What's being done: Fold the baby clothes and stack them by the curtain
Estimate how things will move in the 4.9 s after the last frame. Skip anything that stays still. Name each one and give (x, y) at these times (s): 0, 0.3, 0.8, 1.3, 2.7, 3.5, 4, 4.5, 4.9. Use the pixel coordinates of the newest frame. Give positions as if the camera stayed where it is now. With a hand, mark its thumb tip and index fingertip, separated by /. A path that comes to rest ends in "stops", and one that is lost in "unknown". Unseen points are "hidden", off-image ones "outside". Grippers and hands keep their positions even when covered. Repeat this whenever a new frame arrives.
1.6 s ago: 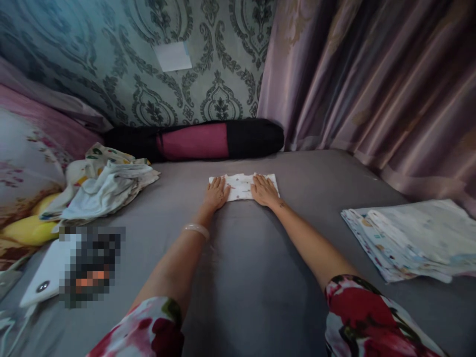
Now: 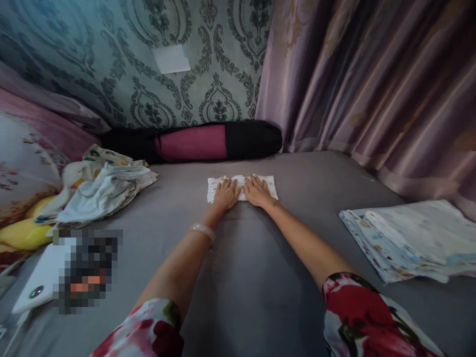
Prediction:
left hand: (239, 187)/(236, 180) (240, 189)/(236, 182) (237, 188)/(237, 183) (217, 196)/(215, 191) (202, 198)/(205, 191) (207, 192)/(208, 190) (221, 198)/(222, 191) stops
right hand: (245, 186)/(246, 178) (245, 187)/(245, 180) (239, 188)/(238, 180) (234, 186)/(234, 179) (216, 189)/(219, 181) (215, 185)/(216, 178) (223, 190)/(222, 183) (234, 185)/(235, 177) (236, 184)/(238, 177)

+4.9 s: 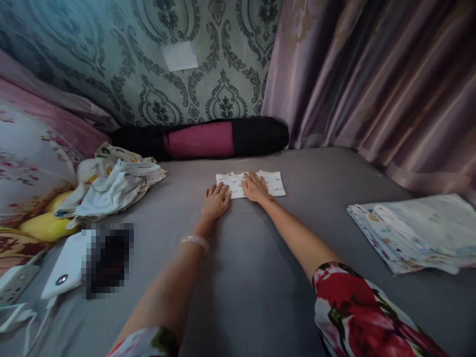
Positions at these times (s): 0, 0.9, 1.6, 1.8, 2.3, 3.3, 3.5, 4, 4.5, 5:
white baby garment with small colored dots: (250, 184) (250, 184) (250, 184) (250, 184) (250, 185) (251, 193) (254, 208) (251, 225) stops
left hand: (230, 195)/(229, 187) (230, 194)/(229, 187) (231, 190)/(229, 186) (230, 185)/(228, 187) (228, 180)/(227, 174) (219, 190)/(222, 186) (217, 214)/(225, 209) (207, 250)/(216, 238) (128, 270)/(121, 260) (126, 264)/(117, 260)
right hand: (244, 181)/(245, 173) (260, 180)/(262, 173) (262, 180)/(266, 176) (266, 177)/(267, 178) (267, 178)/(266, 174) (283, 187)/(275, 183) (288, 206)/(274, 201) (297, 240)/(280, 233) (301, 238)/(290, 227) (299, 235)/(289, 224)

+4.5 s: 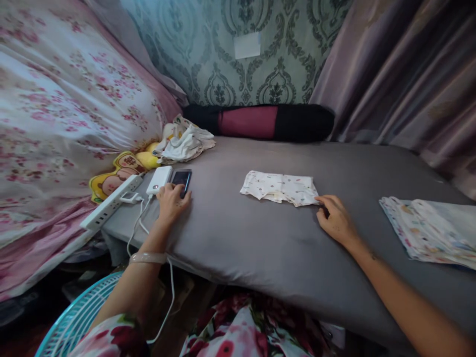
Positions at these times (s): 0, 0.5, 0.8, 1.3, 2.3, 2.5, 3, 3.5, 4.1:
left hand: (190, 193)/(186, 188) (189, 189)/(183, 187) (224, 182)/(221, 177) (272, 181)/(275, 179) (278, 191)/(271, 179) (276, 188)/(271, 178) (250, 172)/(247, 178) (257, 170)/(254, 175) (250, 174)/(250, 174)
right hand: (321, 208)/(313, 198) (320, 205)/(313, 196) (306, 191)/(300, 183) (277, 179)/(274, 174) (293, 184)/(301, 178) stops

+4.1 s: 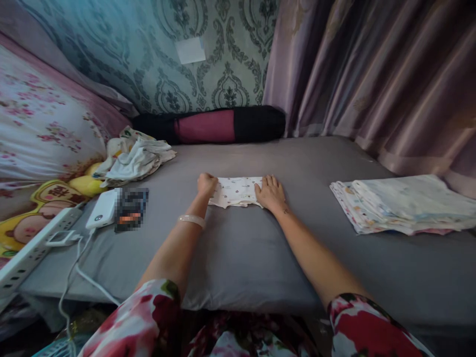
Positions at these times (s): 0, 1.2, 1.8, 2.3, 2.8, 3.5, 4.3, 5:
left hand: (215, 181)/(215, 180) (247, 187)/(243, 176) (243, 189)/(239, 181) (231, 186)/(229, 182) (225, 180)/(229, 176) (215, 177)/(217, 172) (218, 181)/(221, 171) (227, 184)/(230, 180)
right hand: (257, 185)/(264, 177) (253, 185)/(253, 175) (247, 190)/(247, 181) (235, 188)/(239, 178) (230, 191)/(231, 178) (220, 193)/(222, 179) (230, 186)/(230, 177) (239, 184)/(240, 175)

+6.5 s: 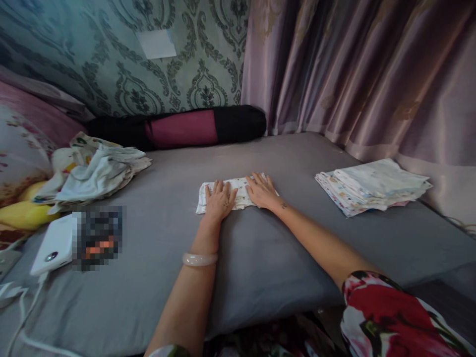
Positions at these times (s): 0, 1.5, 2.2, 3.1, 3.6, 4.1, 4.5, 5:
white baby garment with small colored dots: (237, 194) (235, 192) (236, 191) (324, 160) (372, 166) (361, 175) (352, 178) (349, 177)
left hand: (235, 190)/(230, 184) (205, 193)/(199, 199) (209, 194)/(201, 196) (310, 160)/(305, 169) (367, 168)/(362, 176) (362, 175)/(355, 182) (357, 177)/(352, 186) (351, 179)/(346, 186)
right hand: (248, 187)/(246, 178) (261, 182)/(266, 178) (263, 184)/(261, 185) (371, 142)/(373, 140) (422, 141)/(434, 141) (410, 157)/(419, 155) (401, 167)/(407, 164) (397, 171)/(397, 173)

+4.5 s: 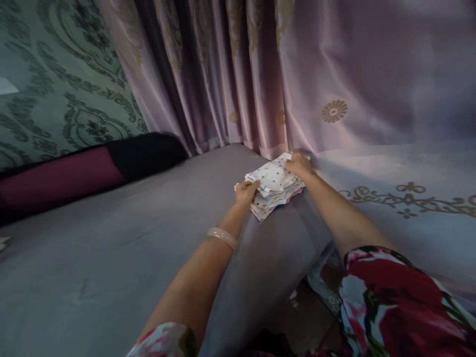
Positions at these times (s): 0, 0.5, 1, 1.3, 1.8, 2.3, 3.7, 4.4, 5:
left hand: (259, 180)/(256, 190) (256, 183)/(254, 191) (224, 201)/(225, 202) (169, 223)/(171, 220) (134, 241)/(140, 240) (134, 242)/(140, 240) (134, 240)/(142, 236) outside/(13, 270) outside
right hand: (289, 161)/(293, 157) (288, 165)/(291, 165) (262, 170)/(264, 168) (263, 172)/(264, 169) (250, 178)/(251, 172) (268, 165)/(276, 161) (177, 213)/(183, 215) (160, 224)/(166, 225) (160, 224)/(166, 226)

